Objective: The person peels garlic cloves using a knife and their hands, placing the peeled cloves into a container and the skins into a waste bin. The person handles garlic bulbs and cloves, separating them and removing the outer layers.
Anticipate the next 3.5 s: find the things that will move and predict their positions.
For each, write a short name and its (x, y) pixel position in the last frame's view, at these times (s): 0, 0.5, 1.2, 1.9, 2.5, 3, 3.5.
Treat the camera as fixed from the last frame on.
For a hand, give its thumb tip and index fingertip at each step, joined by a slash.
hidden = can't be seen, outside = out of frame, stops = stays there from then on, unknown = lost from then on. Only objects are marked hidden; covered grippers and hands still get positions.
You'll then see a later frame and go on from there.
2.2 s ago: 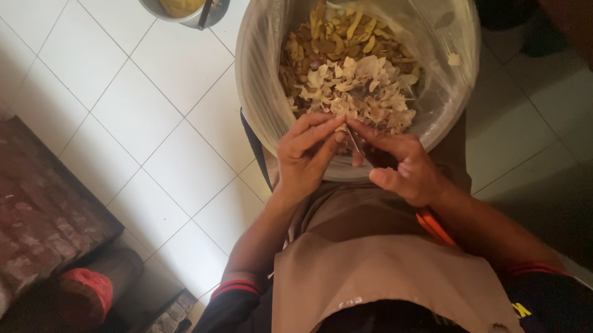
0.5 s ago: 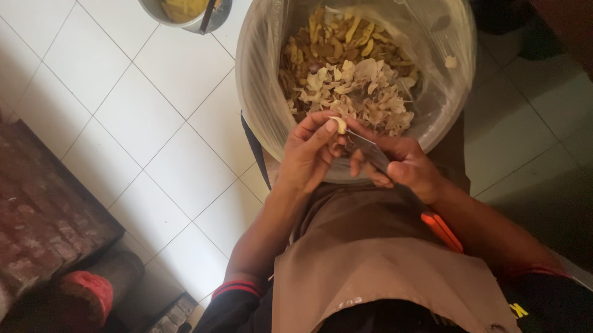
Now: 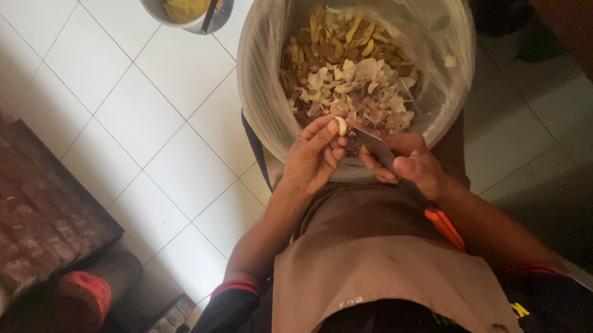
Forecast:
orange-handled knife: (400, 178) (390, 172) (393, 175) (412, 173) (403, 182) (393, 177) (384, 174)
curved garlic clove: (340, 125) (338, 127) (345, 126) (345, 138) (344, 139) (345, 135) (338, 129)
left hand: (331, 126)/(340, 115) (330, 127)/(339, 115) (335, 132)/(338, 117) (335, 143)/(336, 127) (337, 142)/(338, 128) (341, 141)/(339, 128) (331, 138)/(332, 119)
right hand: (399, 163)/(356, 134) (391, 168)/(351, 127) (394, 163)/(360, 113) (405, 146)/(366, 112) (392, 163)/(352, 135) (390, 161)/(353, 126) (385, 176)/(352, 127)

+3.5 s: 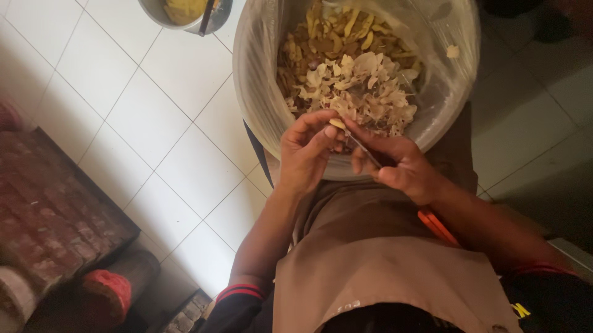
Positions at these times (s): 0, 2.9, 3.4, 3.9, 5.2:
orange-handled knife: (384, 170) (395, 186) (385, 177) hidden (421, 200)
right hand: (383, 173)/(350, 121) (374, 159)/(359, 134) (376, 159)/(352, 140) (399, 168)/(377, 137) (402, 168)/(390, 141)

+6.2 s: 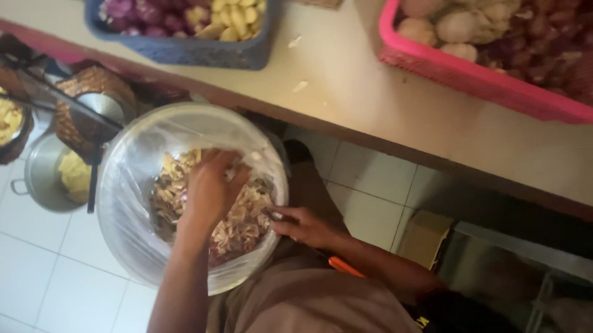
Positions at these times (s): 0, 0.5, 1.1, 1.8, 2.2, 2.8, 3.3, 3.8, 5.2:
orange-handled knife: (313, 245) (287, 255) (267, 256) (251, 260) (251, 252) (248, 262) (254, 255) (258, 254) (259, 251)
small garlic clove: hidden hidden hidden (223, 229) (226, 228) (214, 229) (211, 233) (212, 234) (218, 230)
left hand: (242, 169)/(240, 155) (227, 227)/(226, 219) (216, 229)/(218, 216) (213, 231)/(218, 215) (216, 229)/(222, 215) (215, 239)/(207, 219) (215, 242)/(205, 226) (217, 242)/(205, 227) (222, 239)/(211, 226)
right hand: (274, 227)/(267, 208) (255, 256)/(239, 218) (249, 268)/(228, 228) (253, 276)/(219, 234) (245, 265)/(222, 226) (236, 271)/(218, 223) (242, 260)/(225, 226) (243, 258)/(227, 225) (238, 250)/(226, 219)

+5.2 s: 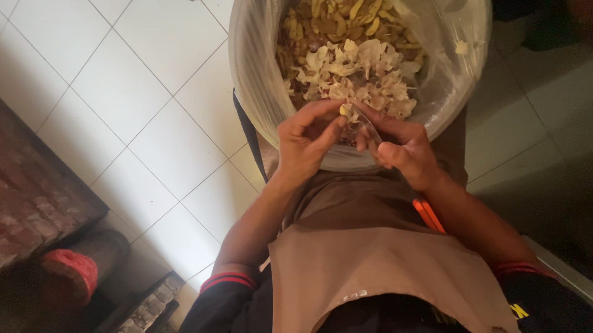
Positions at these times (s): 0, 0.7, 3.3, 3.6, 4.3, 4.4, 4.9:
orange-handled knife: (393, 163) (401, 169) outside outside hidden hidden hidden
garlic bulb: hidden hidden hidden hidden (401, 139) (381, 146) (318, 154)
left hand: (342, 123)/(341, 101) (334, 123)/(328, 93) unknown
right hand: (385, 147)/(360, 104) (394, 137)/(360, 122) outside outside (473, 138)/(464, 128) (437, 138)/(432, 128) (475, 102)/(399, 126)

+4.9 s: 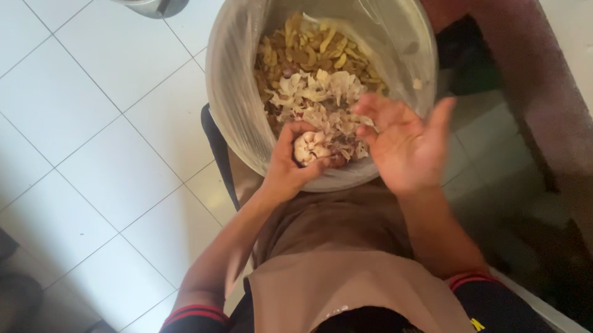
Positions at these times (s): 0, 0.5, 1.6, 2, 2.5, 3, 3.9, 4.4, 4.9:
garlic bulb: (311, 148) (311, 151) (311, 122) (318, 135) (311, 128) (317, 133) (322, 132) (312, 129) (318, 130)
left hand: (327, 162)/(316, 130) (324, 163)/(312, 135) (319, 129)/(308, 110) (328, 142)/(320, 123) (318, 125)/(317, 114) (325, 135)/(322, 127) (329, 128)/(322, 125) (307, 124)/(307, 115) (324, 126)/(318, 126)
right hand: (452, 105)/(392, 121) (363, 114)/(357, 104) (333, 117)/(326, 110) (325, 127)/(331, 130) (329, 123)/(327, 124) (326, 122)/(329, 129) (332, 116)/(330, 126) (334, 115)/(328, 118) (330, 118)/(325, 123)

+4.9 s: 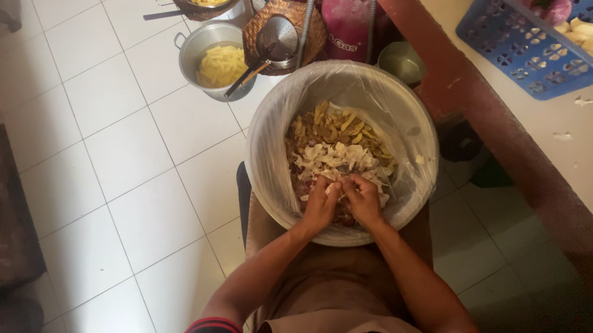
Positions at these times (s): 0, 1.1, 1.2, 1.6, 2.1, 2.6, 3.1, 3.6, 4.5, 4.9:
garlic bulb: (334, 189) (346, 196) (345, 195) (320, 192) (333, 189) (332, 190) (325, 186) (329, 191) (323, 184) (327, 188)
left hand: (338, 186)/(333, 186) (352, 196)/(347, 183) (350, 194)/(345, 181) (323, 195)/(323, 184) (338, 197)/(333, 172) (336, 198)/(334, 175) (332, 191)/(330, 175) (335, 197)/(334, 180) (327, 188)/(326, 177) (333, 193)/(333, 179)
right hand: (344, 179)/(339, 184) (354, 181)/(352, 185) (356, 181)/(353, 184) outside unknown

